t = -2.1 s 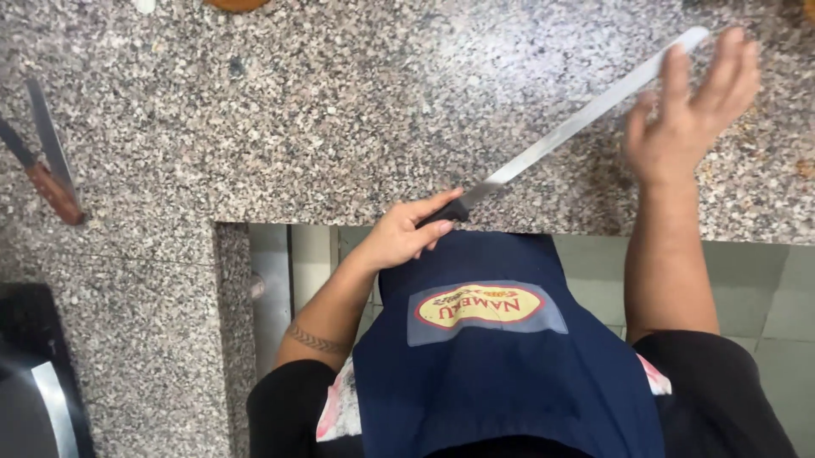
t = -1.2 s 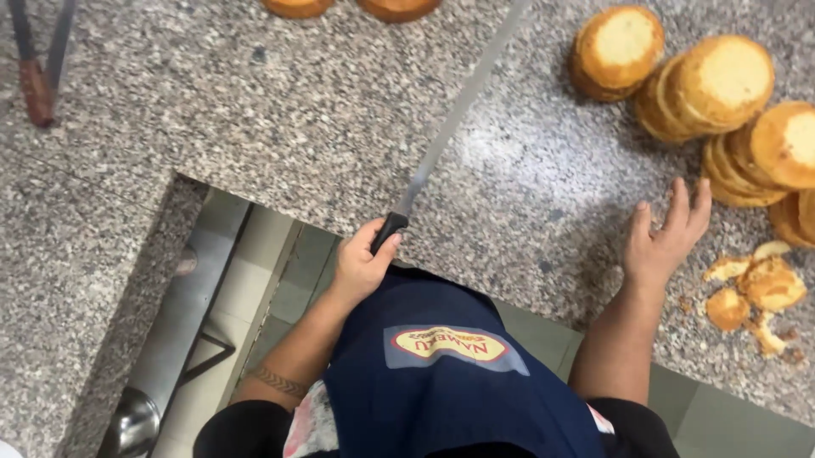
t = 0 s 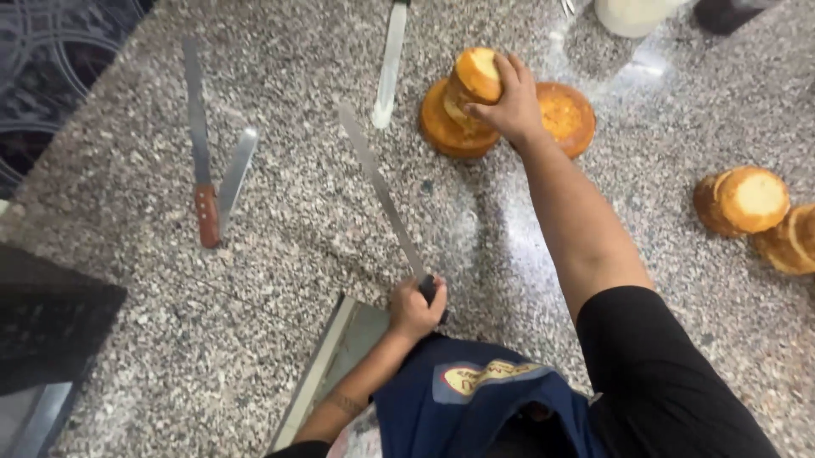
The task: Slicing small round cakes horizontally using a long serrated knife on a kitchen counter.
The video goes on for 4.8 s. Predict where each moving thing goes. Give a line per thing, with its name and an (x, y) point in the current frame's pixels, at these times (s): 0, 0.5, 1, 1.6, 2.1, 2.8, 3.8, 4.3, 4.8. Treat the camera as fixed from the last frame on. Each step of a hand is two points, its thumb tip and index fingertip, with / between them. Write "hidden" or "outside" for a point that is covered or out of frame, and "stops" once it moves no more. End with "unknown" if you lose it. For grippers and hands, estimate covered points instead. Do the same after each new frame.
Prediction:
long serrated knife with black handle: (388, 207) (378, 212) (363, 216) (529, 221) (516, 266) (508, 259) (510, 278) (511, 285) (518, 292)
small round golden cake: (476, 76) (546, 112) (644, 234) (550, 245) (571, 237) (564, 229) (562, 237) stops
left hand: (443, 289)/(439, 287) (432, 286)/(428, 283) (416, 301)/(413, 298) (487, 301)/(480, 286) (472, 336)/(474, 308) (458, 325)/(466, 299) (457, 329)/(468, 304) (460, 330)/(473, 305) (466, 339)/(477, 314)
right hand: (470, 113)/(500, 52) (578, 117)/(552, 107) (628, 278)/(664, 238) (575, 262)/(585, 236) (554, 272)/(575, 239) (546, 268)/(568, 234) (548, 271)/(569, 238) (550, 276)/(573, 237) (555, 280)/(577, 239)

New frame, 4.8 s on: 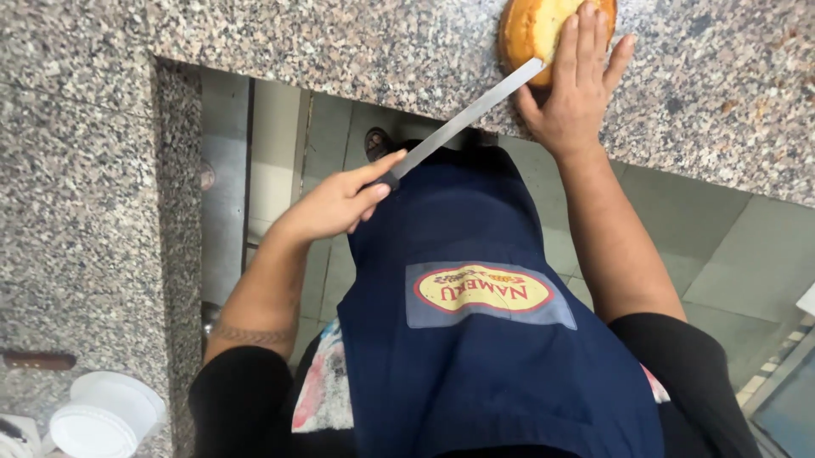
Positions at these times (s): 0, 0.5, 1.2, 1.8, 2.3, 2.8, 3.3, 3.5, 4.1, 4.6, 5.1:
long serrated knife with black handle: (469, 116) (490, 123) (404, 94) (410, 63) (428, 29) (407, 22) (416, 41) (403, 43) (358, 33) (540, 90) (475, 19)
small round golden cake: (556, 31) (553, 28) (573, 41) (568, 35) (568, 35) (568, 35) (568, 35) (576, 30) (570, 36) outside outside
left hand: (392, 183)/(411, 145) (387, 195)/(407, 162) (358, 184)/(364, 140) (359, 179)/(360, 135) (371, 165)/(369, 119) (366, 166)/(359, 122) (384, 151)/(374, 108) (375, 156)/(362, 115) (353, 148)/(334, 113) (457, 162)/(468, 122) (426, 115)/(419, 68)
right hand: (527, 83)/(577, 17) (515, 81)/(598, 18) (517, 93)/(563, 18) outside/(798, 51) outside outside (618, 74)/(692, 0) (515, 93)/(571, 12) (515, 78)/(571, 1) outside outside

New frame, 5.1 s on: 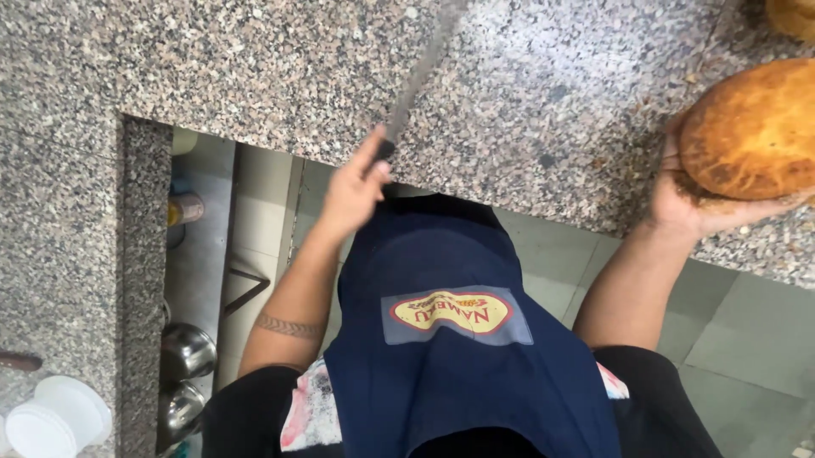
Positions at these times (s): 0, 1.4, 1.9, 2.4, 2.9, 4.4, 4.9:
long serrated knife with black handle: (418, 79) (414, 108) (403, 120) (414, 138) (450, 166) (376, 182) (438, 167)
small round golden cake: (758, 130) (533, 91) (540, 102) hidden hidden hidden hidden
left hand: (382, 156)/(372, 117) (369, 203)/(364, 181) (365, 203)/(362, 181) (348, 223)/(345, 194) (391, 205)/(397, 183) (328, 245)/(342, 211) (340, 241)/(360, 209)
right hand: (809, 197)/(770, 125) (528, 120)/(567, 72) (545, 131)/(613, 72) (616, 131)/(682, 100) (669, 155)/(734, 134) (655, 160)/(708, 139) (651, 163)/(707, 146)

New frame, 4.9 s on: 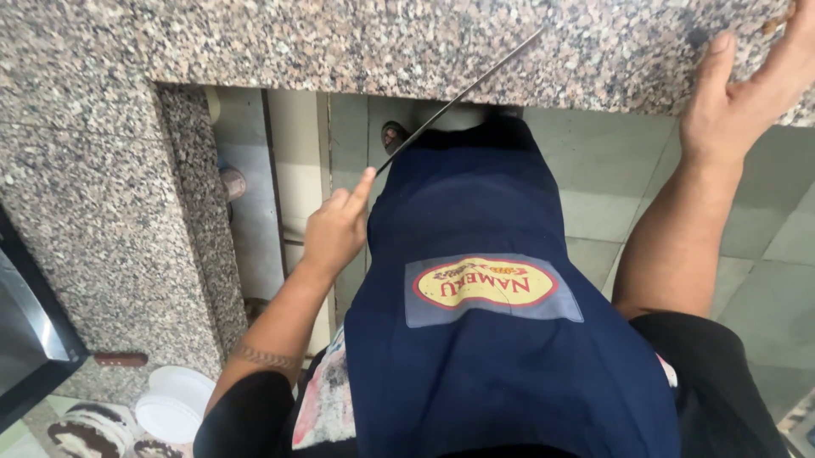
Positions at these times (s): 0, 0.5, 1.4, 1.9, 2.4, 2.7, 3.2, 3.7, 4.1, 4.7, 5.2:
long serrated knife with black handle: (446, 107) (395, 111) (539, 67) (582, 85) (463, 7) outside (350, 61) outside outside outside outside
left hand: (354, 209)/(367, 173) (335, 209)/(337, 173) (447, 173)/(456, 125) (433, 190)/(453, 148) (402, 157)/(396, 112) (380, 159)/(359, 117) (366, 161)/(346, 124) (477, 92)/(487, 34) (374, 53)/(365, 14) (364, 72)/(360, 42) (356, 72)/(349, 43)
right hand: (723, 45)/(811, 1) (722, 52)/outside (537, 86)/(572, 17) outside outside outside outside outside outside outside outside

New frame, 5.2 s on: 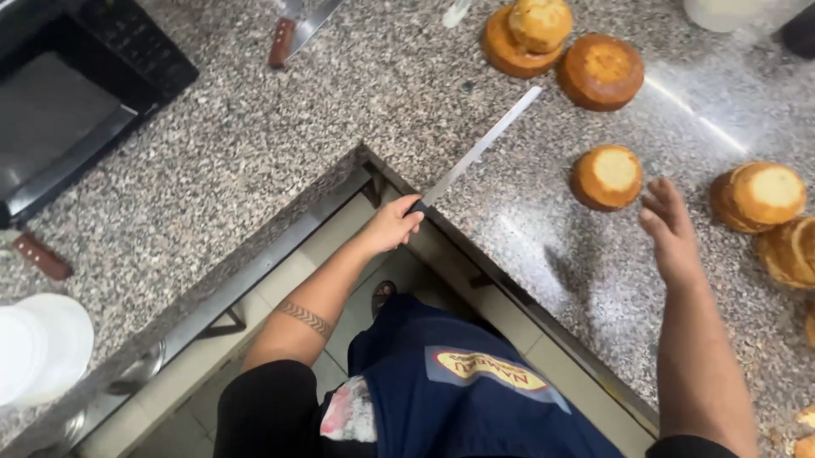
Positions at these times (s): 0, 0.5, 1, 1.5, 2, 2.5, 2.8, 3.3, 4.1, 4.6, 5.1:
long serrated knife with black handle: (469, 158) (446, 163) (411, 163) (430, 172) (436, 178) (539, 253) (540, 226) (539, 237) (567, 262) (491, 239) (583, 284)
left hand: (421, 216)/(426, 201) (406, 232)/(410, 212) (377, 236)/(379, 216) (393, 240)/(397, 221) (399, 236)/(400, 208) (468, 297)/(484, 268) (491, 255)/(505, 232) (490, 266)/(506, 239) (503, 287)/(536, 264) (458, 286)/(467, 254) (519, 311)/(551, 289)
right hand: (637, 214)/(656, 179) (599, 201)/(617, 172) (592, 187)/(609, 161) (595, 197)/(604, 173) (610, 238)/(624, 217) (630, 264)/(649, 241) (674, 310)/(699, 289) (693, 341)/(720, 322) (586, 303)/(602, 276) unknown

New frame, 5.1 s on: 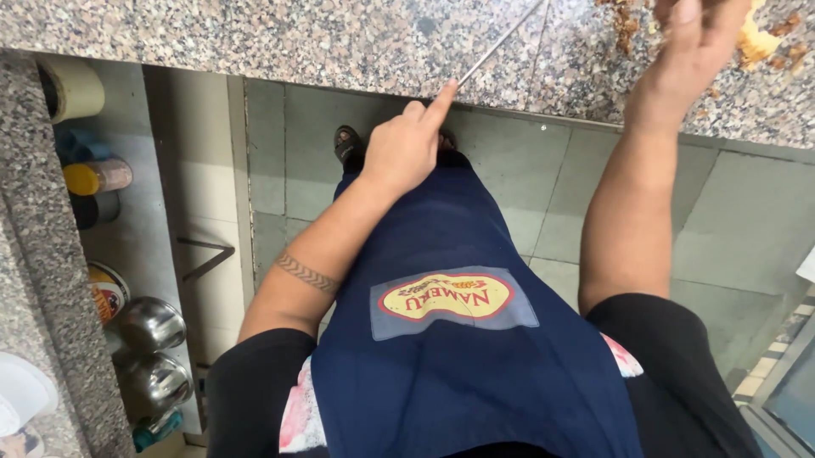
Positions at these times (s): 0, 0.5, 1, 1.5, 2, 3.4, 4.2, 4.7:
long serrated knife with black handle: (492, 51) (504, 67) (358, 25) (476, 31) outside (354, 0) (436, 14) (439, 21)
left hand: (433, 133)/(454, 84) (436, 158)/(445, 111) (358, 125)/(354, 90) (421, 100)/(436, 50) (372, 128)/(363, 99) (369, 85)/(368, 60) (408, 118)/(400, 70) (415, 119)/(408, 72)
right hand: (680, 6)/outside (549, 8)/outside outside outside outside outside outside outside

